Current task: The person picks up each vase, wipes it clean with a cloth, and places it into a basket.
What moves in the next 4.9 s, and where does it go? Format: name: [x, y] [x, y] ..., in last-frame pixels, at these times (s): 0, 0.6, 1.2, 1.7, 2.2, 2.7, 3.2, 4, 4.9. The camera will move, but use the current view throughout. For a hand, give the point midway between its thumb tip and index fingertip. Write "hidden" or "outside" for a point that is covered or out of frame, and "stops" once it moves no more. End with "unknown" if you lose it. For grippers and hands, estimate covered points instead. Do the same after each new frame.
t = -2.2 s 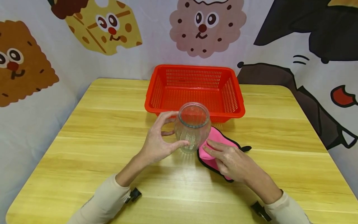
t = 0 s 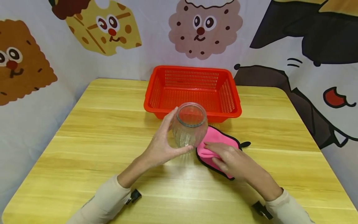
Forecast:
clear ribbed glass vase: [190, 128] [190, 128] [190, 127] [190, 128] [190, 129] [189, 128] [188, 128] [177, 127] [172, 88]
pink cloth with black trim: [218, 150] [236, 147] [242, 148] stops
left hand: [185, 129] [186, 128] [186, 128] [188, 129] [189, 129] [189, 129] [187, 129] [176, 128] [172, 86]
right hand: [209, 153] [247, 128] [255, 137] [253, 138] [253, 122] [234, 102] stops

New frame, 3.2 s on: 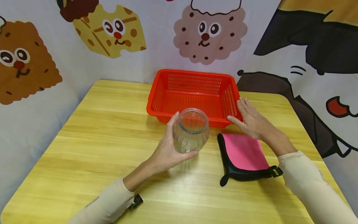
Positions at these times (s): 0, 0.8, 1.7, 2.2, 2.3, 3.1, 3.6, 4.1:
clear ribbed glass vase: [191, 133] [179, 131] [176, 93] [188, 83] [190, 82] [195, 97] [198, 105] [198, 107]
left hand: [190, 134] [179, 132] [177, 91] [194, 79] [197, 78] [203, 95] [204, 105] [205, 106]

